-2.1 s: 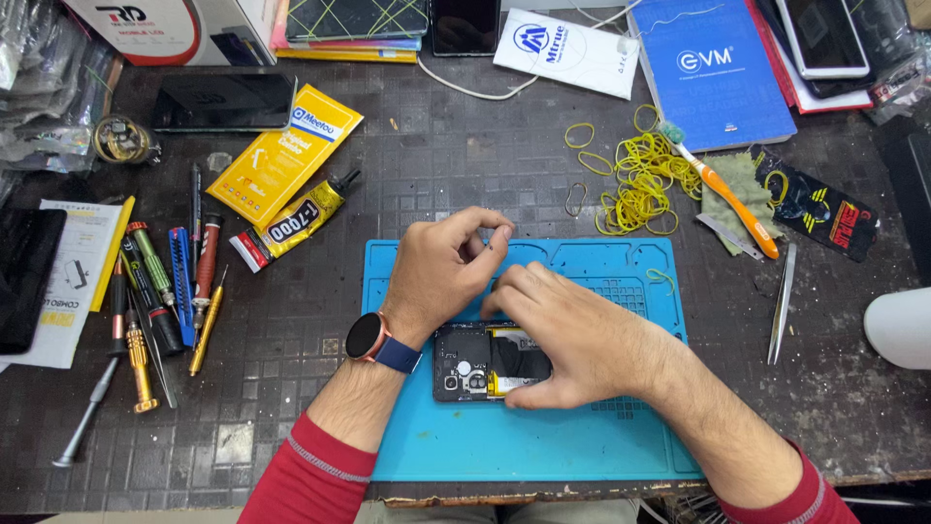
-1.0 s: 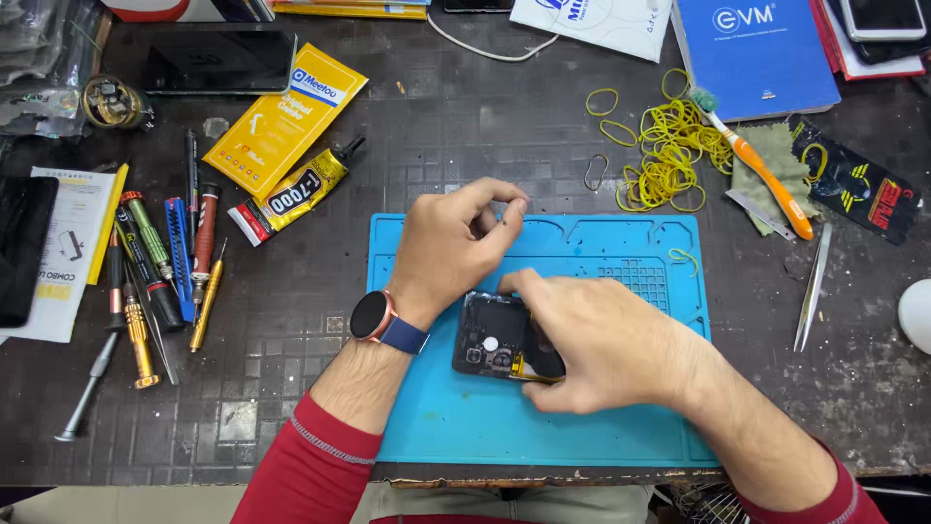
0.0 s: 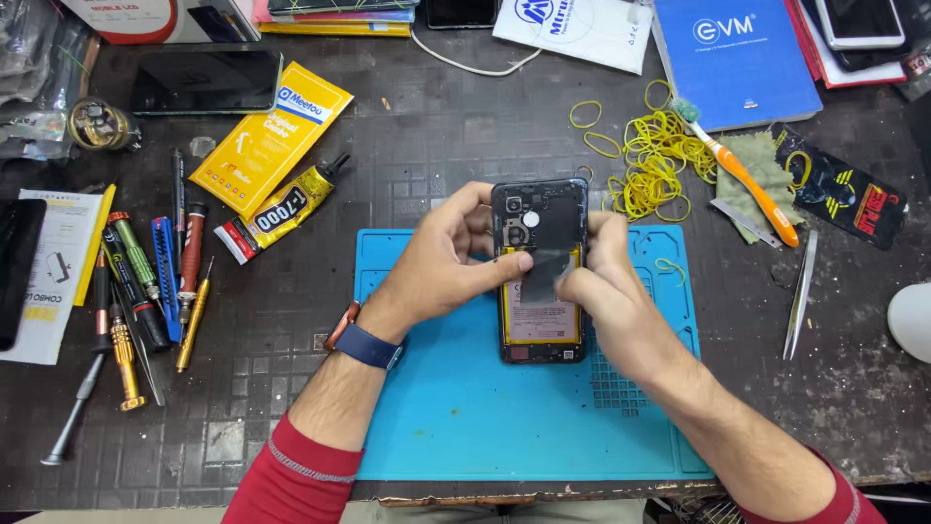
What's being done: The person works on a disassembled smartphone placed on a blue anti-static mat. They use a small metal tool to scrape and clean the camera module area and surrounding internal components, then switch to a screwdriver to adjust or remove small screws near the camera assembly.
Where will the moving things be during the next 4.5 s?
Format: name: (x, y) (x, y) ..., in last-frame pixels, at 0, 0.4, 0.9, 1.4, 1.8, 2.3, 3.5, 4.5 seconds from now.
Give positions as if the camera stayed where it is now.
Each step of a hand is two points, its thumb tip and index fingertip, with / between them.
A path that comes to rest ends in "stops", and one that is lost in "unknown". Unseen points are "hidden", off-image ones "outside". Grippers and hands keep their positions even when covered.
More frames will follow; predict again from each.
opened black smartphone: (541, 271) (526, 283) (518, 327) (507, 364) (510, 375) stops
left hand: (524, 266)/(519, 212) (526, 283)/(531, 218) (527, 323)/(560, 258) (520, 374)/(563, 317) (533, 329)/(558, 298) (519, 292)/(539, 258) (469, 228)/(468, 218) (340, 168)/(337, 161)
right hand: (565, 275)/(564, 221) (616, 199)/(608, 201) (782, 157)/(790, 162) (748, 160)/(756, 164) (736, 158)/(741, 165) (729, 162)/(736, 167) (716, 160)/(728, 166) (786, 181)/(807, 193)

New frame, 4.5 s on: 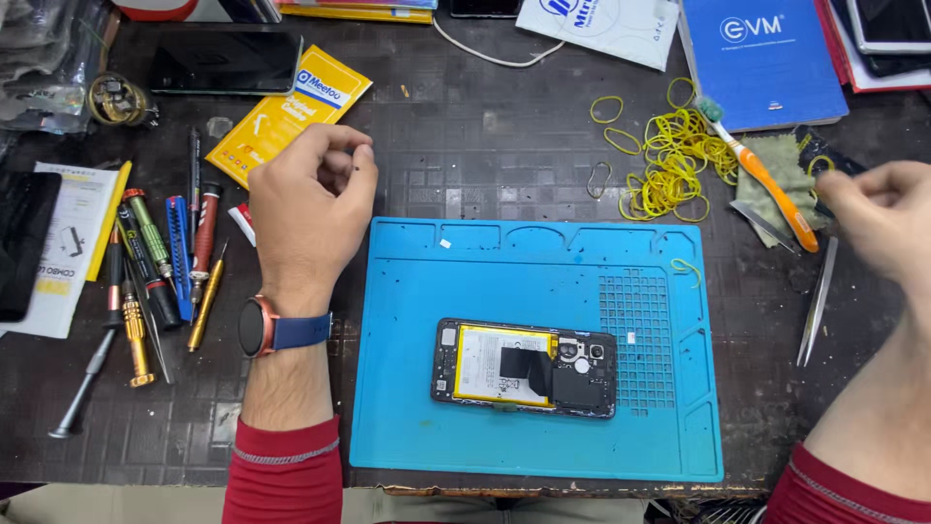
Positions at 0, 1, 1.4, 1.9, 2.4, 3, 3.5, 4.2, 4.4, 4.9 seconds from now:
silver metal tweezers: (819, 301) (907, 218) (868, 223) stops
left hand: (364, 150)/(361, 143) (407, 168)/(405, 162) (410, 169)/(408, 162) (444, 190)/(442, 182) (438, 172)/(432, 158) (250, 117)/(298, 184) (250, 120)/(299, 187) (439, 175)/(417, 217) (515, 272)/(475, 258) (543, 365)/(517, 307)
right hand: (818, 186)/(838, 200) outside/(930, 162) (925, 175)/(916, 162) (878, 169)/(877, 157) (866, 162)/(869, 154) (845, 160)/(855, 157) (843, 157)/(857, 154) (716, 172)/(727, 167) (638, 217)/(643, 202) (647, 211)/(655, 199)

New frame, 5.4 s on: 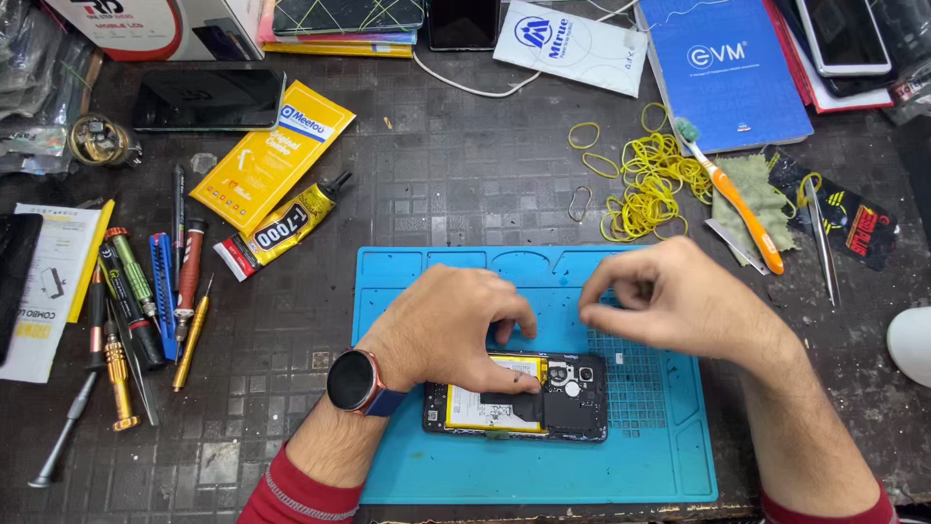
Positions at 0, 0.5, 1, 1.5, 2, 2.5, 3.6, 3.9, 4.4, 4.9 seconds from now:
right hand: (595, 321)/(588, 313) (577, 369)/(572, 354) (578, 370)/(583, 353) (582, 361)/(580, 345) (581, 359)/(580, 347) (581, 365)/(581, 350) (582, 362)/(583, 350) (582, 358)/(584, 347) (579, 365)/(583, 349) (589, 369)/(586, 349)

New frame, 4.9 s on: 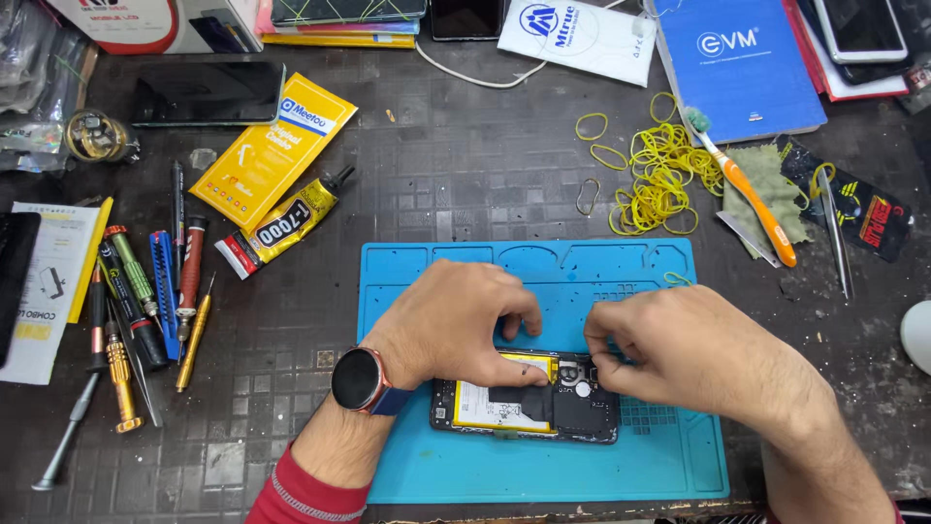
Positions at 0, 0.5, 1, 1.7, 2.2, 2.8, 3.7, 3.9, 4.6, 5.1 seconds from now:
opened black smartphone: (524, 394) (526, 390) (526, 390) (526, 390) (526, 390) (526, 390) (530, 391) (528, 390) (514, 365) (507, 341)
left hand: (535, 382)/(522, 338) (352, 199)/(458, 212) (181, 181)/(278, 209) (207, 175)/(289, 206) (213, 182)/(291, 205) (224, 179)/(310, 201) (580, 388)/(556, 347) (573, 461)/(580, 350) (582, 391)/(553, 303) (569, 307)/(486, 240)
right hand: (602, 368)/(599, 348) (601, 365)/(599, 348) (601, 358)/(604, 350) (595, 361)/(603, 346) (598, 354)/(605, 344) (599, 345)/(613, 326) (669, 252)/(664, 258) (674, 243)/(677, 253) (749, 176)/(755, 195) (835, 209)/(865, 218)

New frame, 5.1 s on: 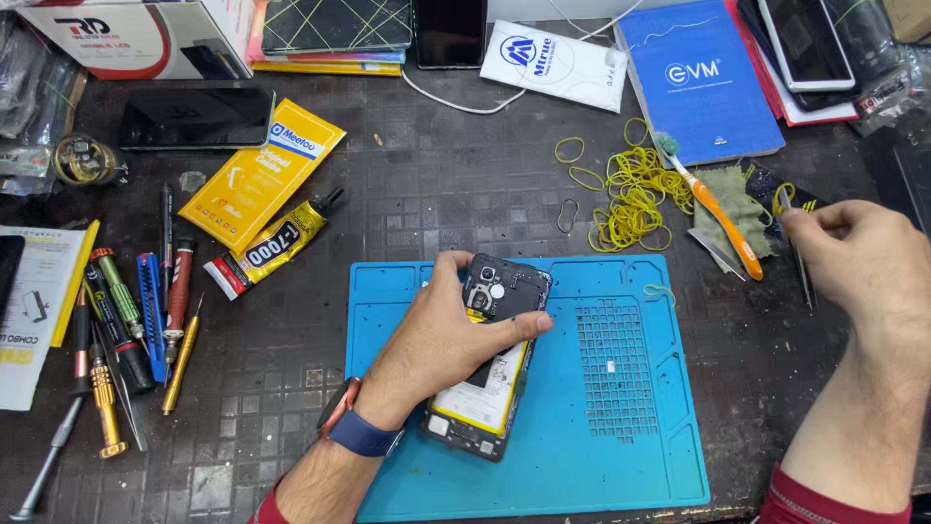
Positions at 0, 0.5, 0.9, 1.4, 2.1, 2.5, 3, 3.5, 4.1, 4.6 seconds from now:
opened black smartphone: (489, 358) (498, 372) (498, 376) (490, 407) (486, 406) (488, 407) (486, 411) (498, 409) (487, 415) (489, 413)
orange and white toothbrush: (711, 205) (703, 199) (692, 203) (692, 203) (686, 208) (694, 211) (693, 211) (712, 203) (702, 212) (702, 212)
small flat metal blade tool: (714, 252) (714, 252) (704, 256) (695, 260) (697, 264) (699, 264) (700, 260) (741, 202) (560, 403) (561, 411)
left hand: (546, 323)/(466, 260) (534, 336)/(502, 302) (521, 371)/(501, 299) (513, 403)/(532, 304) (507, 405)/(528, 304) (509, 405)/(529, 303) (513, 404)/(529, 303) (507, 399)/(540, 288) (516, 441)/(541, 316) (503, 436)/(539, 323)
right hand: (789, 226)/(816, 234) (706, 260)/(724, 229) (696, 260)/(703, 244) (691, 272)/(699, 255) (719, 262)/(720, 249) (711, 278)/(716, 256) (711, 264)/(717, 250) (765, 198)/(764, 187) (567, 421)/(570, 396) (573, 424)/(573, 402)

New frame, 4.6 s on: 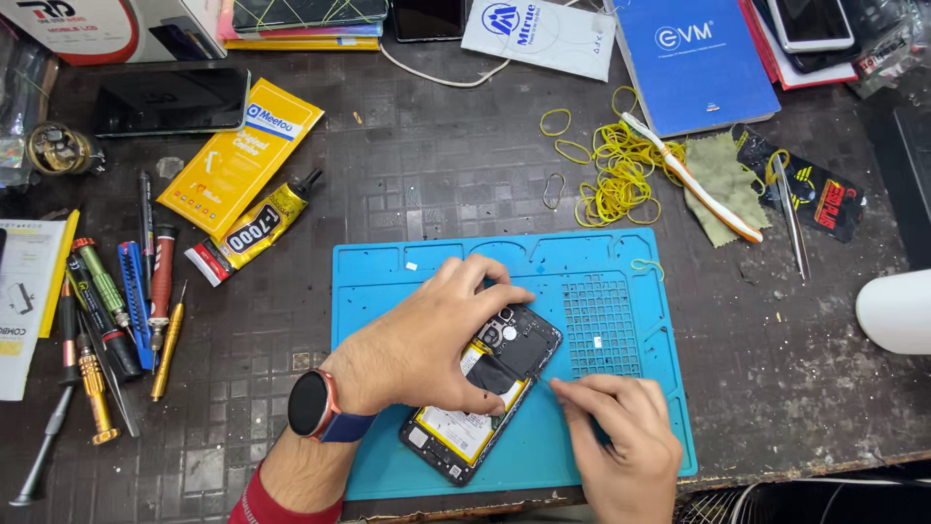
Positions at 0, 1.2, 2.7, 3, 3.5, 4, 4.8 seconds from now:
small flat metal blade tool: (551, 386) (557, 381) (543, 382) (541, 382) (536, 390) (530, 402) (533, 399)
right hand: (564, 397)/(563, 376) (565, 397)/(564, 377) (559, 398)/(554, 378) (563, 406)/(549, 380) (558, 414)/(545, 387) stops

